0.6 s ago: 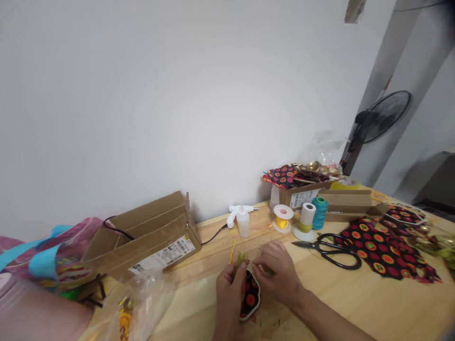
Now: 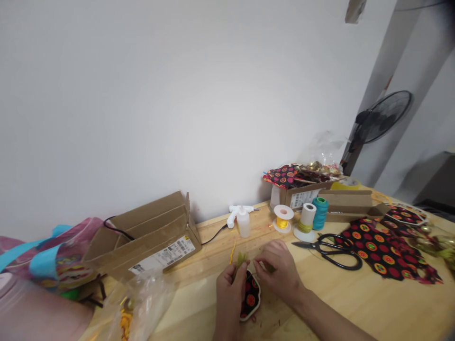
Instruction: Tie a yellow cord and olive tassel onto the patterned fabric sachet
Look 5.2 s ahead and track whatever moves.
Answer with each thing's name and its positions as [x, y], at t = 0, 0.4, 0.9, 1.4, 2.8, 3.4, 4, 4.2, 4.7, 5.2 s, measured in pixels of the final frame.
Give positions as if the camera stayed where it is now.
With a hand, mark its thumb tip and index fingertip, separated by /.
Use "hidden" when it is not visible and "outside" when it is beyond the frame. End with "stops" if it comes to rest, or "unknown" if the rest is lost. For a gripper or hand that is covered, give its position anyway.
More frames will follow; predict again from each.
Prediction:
left hand: [250, 262]/[251, 267] [250, 261]/[251, 268] [250, 262]/[249, 273] [251, 262]/[252, 269] [251, 262]/[252, 273] [251, 262]/[251, 274] [251, 263]/[251, 273] [251, 262]/[251, 274] [249, 262]/[253, 264] [249, 261]/[247, 278]
right hand: [257, 259]/[259, 269] [257, 258]/[259, 267] [257, 260]/[258, 268] [258, 257]/[260, 266] [259, 257]/[260, 266] [258, 258]/[260, 267] [258, 258]/[259, 266] [259, 257]/[260, 265] [261, 250]/[258, 253] [257, 259]/[255, 265]

